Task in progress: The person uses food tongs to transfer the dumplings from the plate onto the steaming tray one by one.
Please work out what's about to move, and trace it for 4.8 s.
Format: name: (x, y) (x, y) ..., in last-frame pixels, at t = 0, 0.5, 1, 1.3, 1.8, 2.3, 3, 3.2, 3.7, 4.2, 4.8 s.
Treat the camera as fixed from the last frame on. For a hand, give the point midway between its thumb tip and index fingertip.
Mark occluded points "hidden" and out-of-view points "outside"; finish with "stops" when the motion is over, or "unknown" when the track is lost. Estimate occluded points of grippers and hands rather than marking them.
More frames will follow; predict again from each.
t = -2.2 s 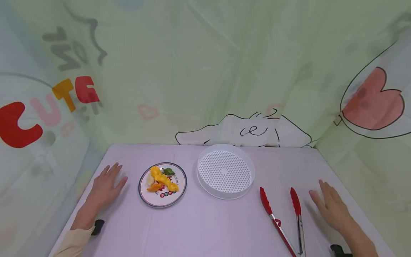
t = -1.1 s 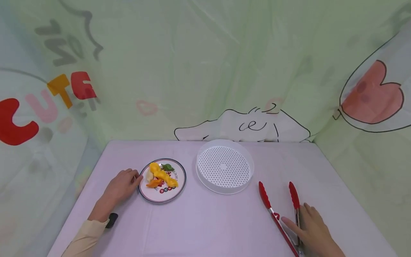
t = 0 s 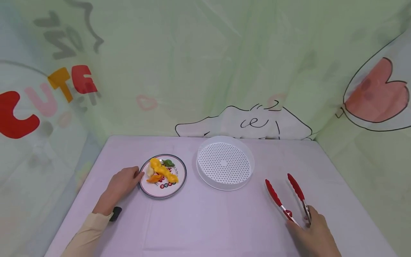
red-tipped metal tongs: (293, 206) (290, 197) (272, 184) (257, 178) (235, 176) (219, 178) (201, 182) (197, 183) (192, 184) stops
right hand: (305, 212) (302, 208) (285, 192) (272, 186) (251, 182) (235, 183) (218, 187) (214, 189) (209, 188) stops

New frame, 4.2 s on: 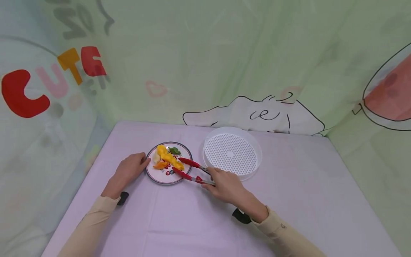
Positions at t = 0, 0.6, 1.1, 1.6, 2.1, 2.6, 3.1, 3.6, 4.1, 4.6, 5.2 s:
red-tipped metal tongs: (197, 173) (198, 173) (202, 172) (213, 168) (227, 164) (236, 162) (242, 159) (242, 159) (243, 158) (241, 158) (234, 157)
yellow dumpling: (179, 166) (180, 164) (182, 161) (189, 153) (205, 148) (216, 145) (224, 146) (226, 147) stops
right hand: (214, 180) (215, 180) (218, 180) (229, 174) (244, 172) (253, 169) (259, 166) (258, 166) (259, 165) (258, 164) (251, 165)

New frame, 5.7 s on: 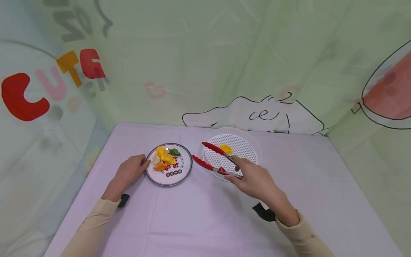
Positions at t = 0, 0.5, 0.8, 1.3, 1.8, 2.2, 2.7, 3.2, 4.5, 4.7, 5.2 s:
red-tipped metal tongs: (220, 163) (199, 172) (192, 174) (186, 174) (183, 173) (185, 170) (184, 172) (184, 173) (203, 169) (209, 168) (225, 161)
orange dumpling: (161, 166) (161, 166) (161, 166) (161, 166) (161, 166) (161, 166) (161, 166) (161, 166) (179, 159) (184, 155) (200, 146)
right hand: (237, 168) (217, 176) (210, 178) (202, 176) (200, 175) (202, 172) (201, 174) (200, 176) (220, 174) (225, 172) (242, 167)

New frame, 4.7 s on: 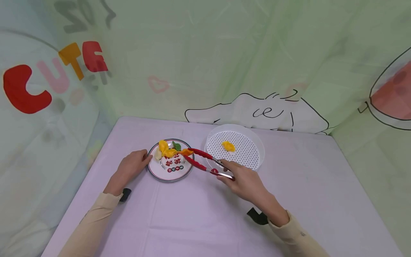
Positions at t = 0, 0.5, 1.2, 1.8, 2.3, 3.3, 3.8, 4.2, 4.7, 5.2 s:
red-tipped metal tongs: (211, 165) (227, 159) (242, 157) (245, 161) (241, 160) (240, 157) (232, 154) (220, 157) (204, 161) (193, 161)
orange dumpling: (186, 152) (202, 143) (218, 141) (222, 149) (220, 151) stops
right hand: (227, 170) (244, 165) (259, 164) (262, 166) (258, 165) (258, 162) (250, 160) (237, 162) (220, 166) (210, 166)

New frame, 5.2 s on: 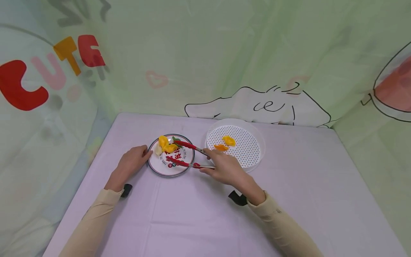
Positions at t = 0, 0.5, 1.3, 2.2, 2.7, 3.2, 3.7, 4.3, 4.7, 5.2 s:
red-tipped metal tongs: (193, 157) (190, 157) (192, 157) (194, 157) (196, 157) (205, 157) (218, 154) (235, 153) (245, 151) (247, 150)
yellow dumpling: (170, 148) (170, 148) (170, 149) (167, 151) (168, 151) (175, 148) (187, 143) (204, 139) (215, 137) (219, 137)
right hand: (211, 161) (207, 159) (208, 160) (209, 162) (211, 163) (220, 162) (235, 160) (252, 159) (261, 158) (264, 157)

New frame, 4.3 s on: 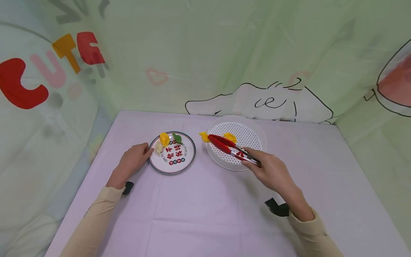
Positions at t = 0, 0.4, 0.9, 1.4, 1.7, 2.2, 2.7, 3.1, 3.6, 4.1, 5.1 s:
red-tipped metal tongs: (236, 150) (246, 149) (248, 147) (245, 147) (244, 147) (243, 147) (243, 145) (237, 144) (222, 144) (204, 145) (192, 149)
yellow dumpling: (204, 136) (216, 134) (220, 134) stops
right hand: (253, 157) (262, 156) (265, 154) (261, 152) (260, 152) (259, 153) (259, 151) (254, 151) (240, 149) (222, 149) (208, 154)

